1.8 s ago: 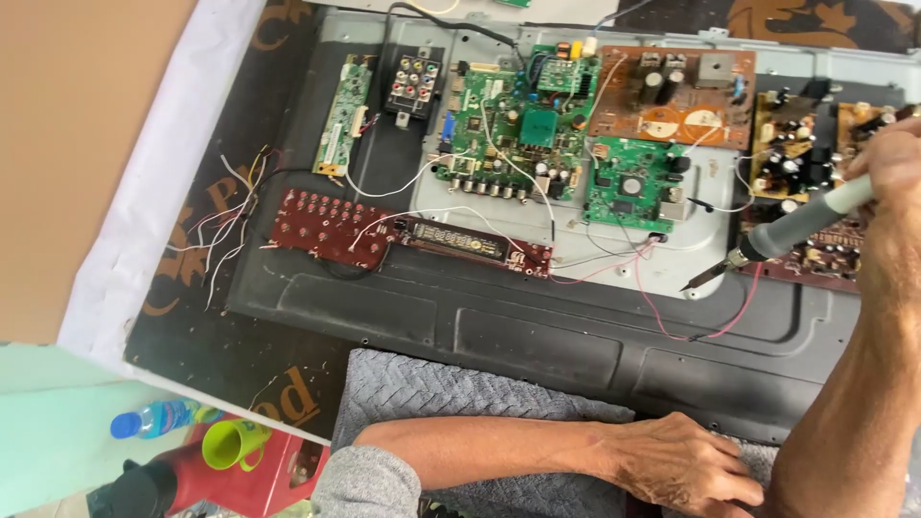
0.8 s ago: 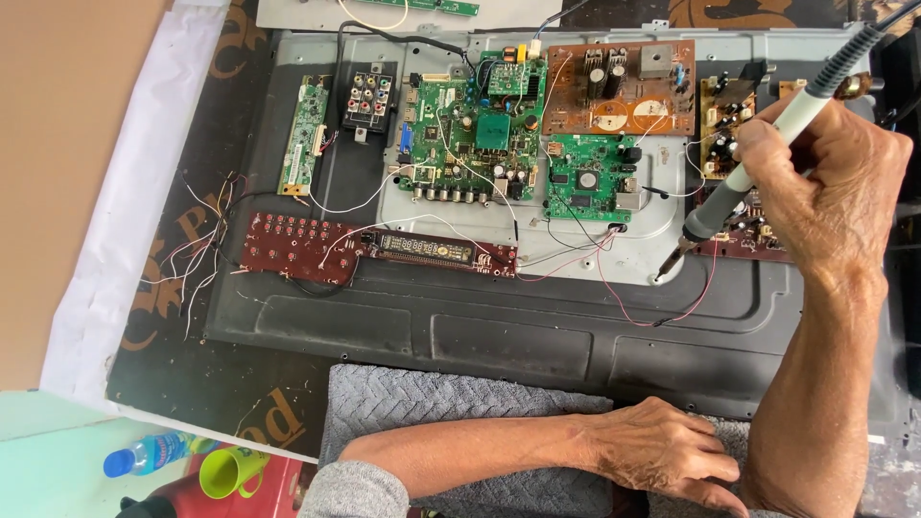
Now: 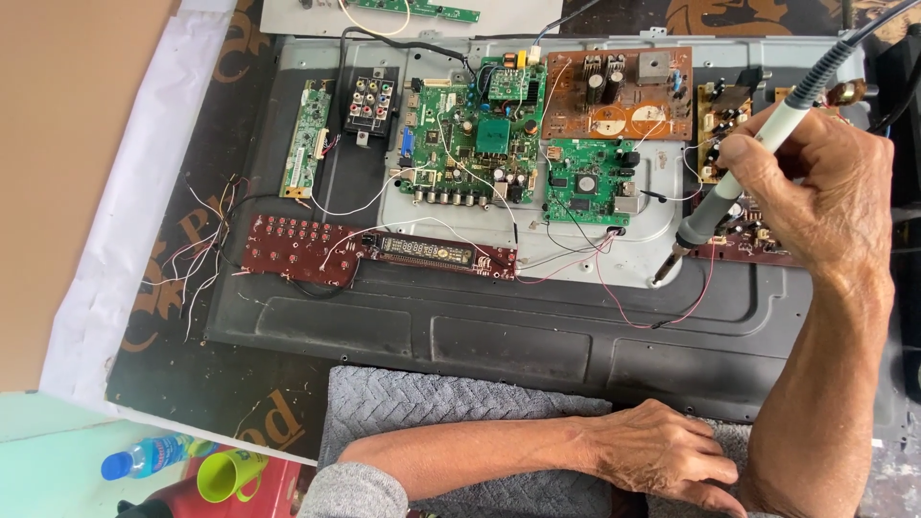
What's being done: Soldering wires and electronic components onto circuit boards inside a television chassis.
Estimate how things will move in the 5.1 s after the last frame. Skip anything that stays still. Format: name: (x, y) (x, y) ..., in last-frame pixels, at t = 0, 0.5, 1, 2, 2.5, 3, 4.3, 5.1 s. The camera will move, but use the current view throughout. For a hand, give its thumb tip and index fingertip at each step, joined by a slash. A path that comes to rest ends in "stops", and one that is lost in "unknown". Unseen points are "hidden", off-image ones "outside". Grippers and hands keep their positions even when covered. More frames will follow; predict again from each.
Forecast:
grey and white soldering iron: (750, 164) (758, 164) (759, 165) outside outside hidden outside outside
left hand: (733, 517)/(703, 477) (734, 515)/(700, 477) (735, 513)/(700, 475) (741, 504)/(706, 482) (745, 501)/(706, 478) (749, 504)/(715, 485) (774, 504)/(746, 501) (763, 500)/(734, 492)
right hand: (733, 138)/(738, 148) (744, 143)/(741, 149) (735, 150)/(737, 169) outside outside unknown

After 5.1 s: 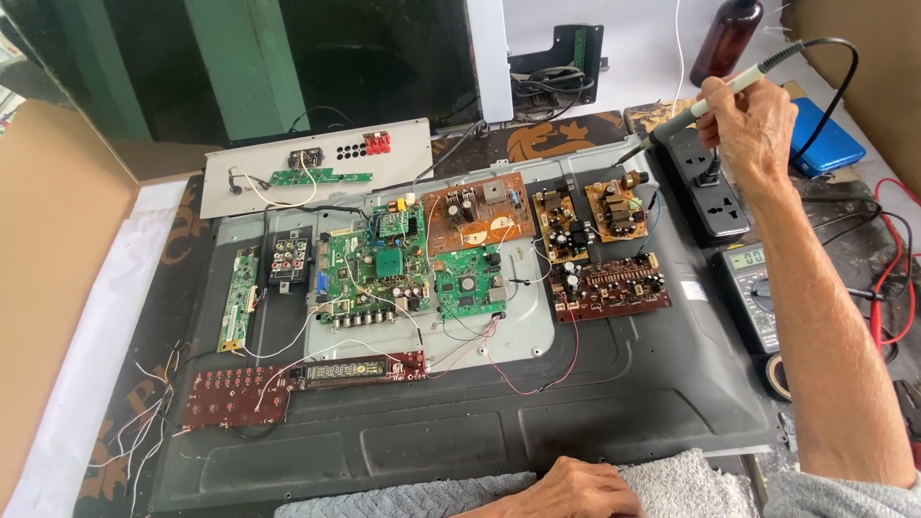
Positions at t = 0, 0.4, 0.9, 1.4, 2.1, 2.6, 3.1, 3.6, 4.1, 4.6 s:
grey and white soldering iron: (705, 105) (709, 92) (699, 97) (705, 96) (730, 103) (694, 120) (665, 117) (654, 98) (648, 99) (650, 90)
left hand: (644, 517)/outside (638, 511)/(625, 516) (639, 512)/(626, 515) (634, 505)/(628, 514) (635, 505)/outside outside outside/(612, 517) (621, 517)/(608, 516) stops
right hand: (710, 83)/(700, 98) (712, 71)/(711, 85) (703, 73)/(703, 86) (705, 74)/(705, 92) (733, 78)/(731, 106) (714, 87)/(715, 104) (681, 87)/(692, 110) (656, 72)/(674, 80) (646, 77)/(659, 92) (637, 76)/(647, 83)

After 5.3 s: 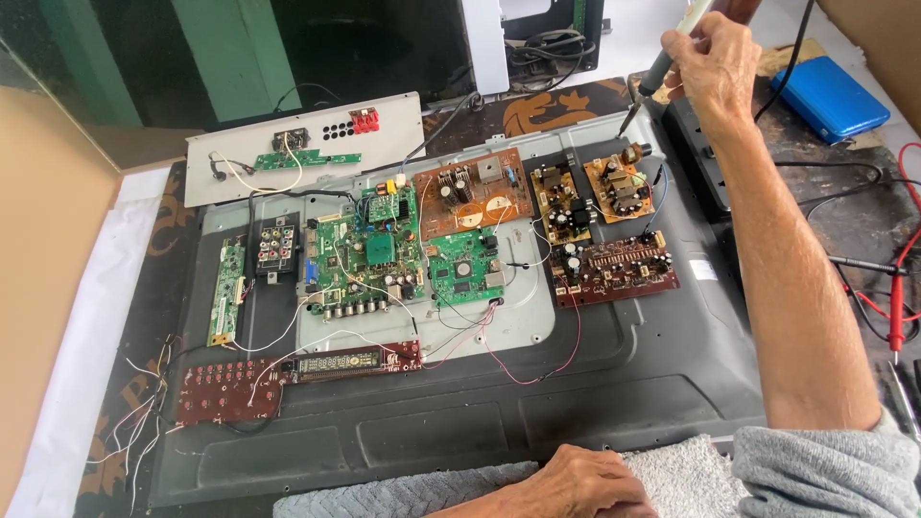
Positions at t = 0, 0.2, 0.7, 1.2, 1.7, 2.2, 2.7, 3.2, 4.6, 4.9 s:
left hand: (654, 504)/(634, 514) (654, 503)/outside (650, 506)/(631, 503) (643, 506)/(625, 501) (642, 509)/(627, 505) (644, 506)/(628, 503) (642, 506)/(623, 503) (640, 506)/(627, 504) (634, 497)/(636, 483) (636, 494)/(628, 485)
right hand: (668, 33)/(678, 40) (667, 39)/(676, 37) (670, 57)/(679, 54) (778, 120)/(773, 121) (698, 183)/(734, 166) (694, 192)/(722, 166) (695, 180)/(721, 160) (690, 188)/(721, 161) unknown

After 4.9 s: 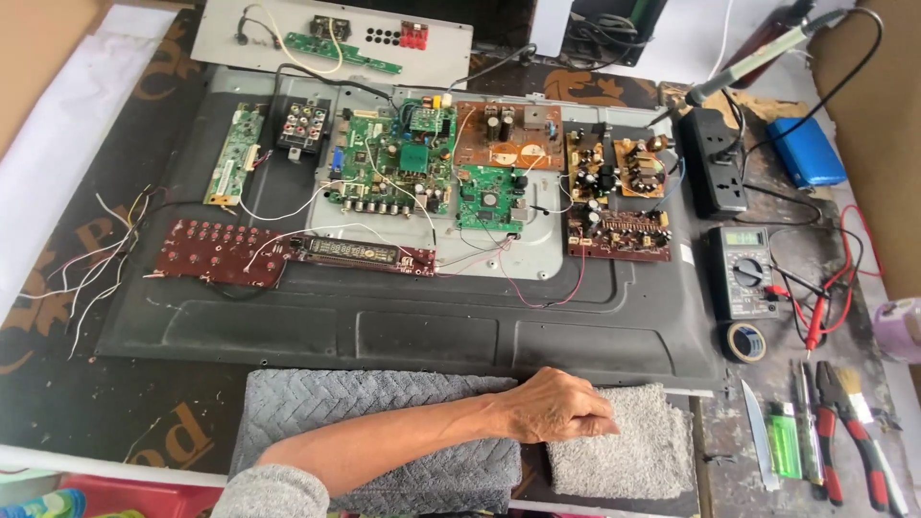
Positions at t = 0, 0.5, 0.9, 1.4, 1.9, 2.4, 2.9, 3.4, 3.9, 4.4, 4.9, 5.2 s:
black multimeter probe: (800, 282) (800, 282) (800, 282) (800, 282) (803, 276) (771, 206) (762, 186) (754, 185) (750, 188) (752, 189) (757, 196) (781, 193)
right hand: (837, 413)/(821, 421) outside/(886, 244) (916, 414)/(895, 401) (867, 313)/(858, 302) (818, 292)/(805, 276) (794, 213)/(778, 204) (784, 175)/(782, 180) (785, 178)/(778, 193) (775, 175)/(777, 198) (769, 175)/(777, 199) (768, 183)/(753, 186) (787, 194)/(782, 201)

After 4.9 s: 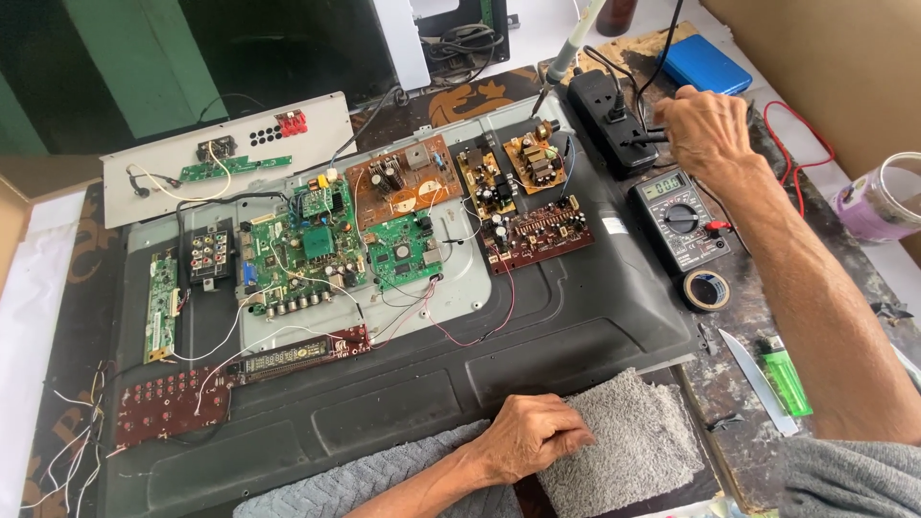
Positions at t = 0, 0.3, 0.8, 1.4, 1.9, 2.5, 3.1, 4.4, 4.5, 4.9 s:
black multimeter probe: (655, 138) (672, 128) (714, 192) (739, 169) (767, 159) (733, 202) (733, 202) hidden hidden hidden
left hand: (595, 441)/(583, 443) (598, 440)/(583, 444) (596, 440)/(587, 447) (594, 433)/(587, 444) (591, 430)/(586, 443) (592, 429)/(588, 441) (582, 422)/(572, 444) (581, 435)/(571, 454) (575, 433)/(559, 458) (581, 435)/(567, 446)
right hand: (671, 115)/(660, 122) (693, 119)/(691, 127) (714, 198)/(724, 188) (754, 190)/(760, 178) (777, 186)/(779, 180) (708, 154)/(708, 154) (659, 31)/(643, 35) (791, 81)/(777, 60) (793, 86)/(780, 63) (784, 112)/(779, 148)

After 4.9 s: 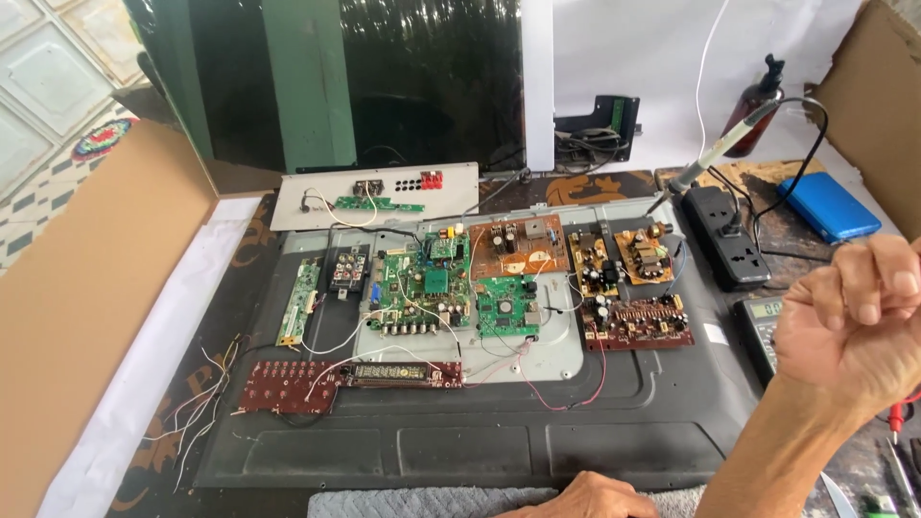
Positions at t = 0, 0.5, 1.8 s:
right hand: outside/(913, 289) (906, 277)/(912, 307) (912, 277)/(909, 304)

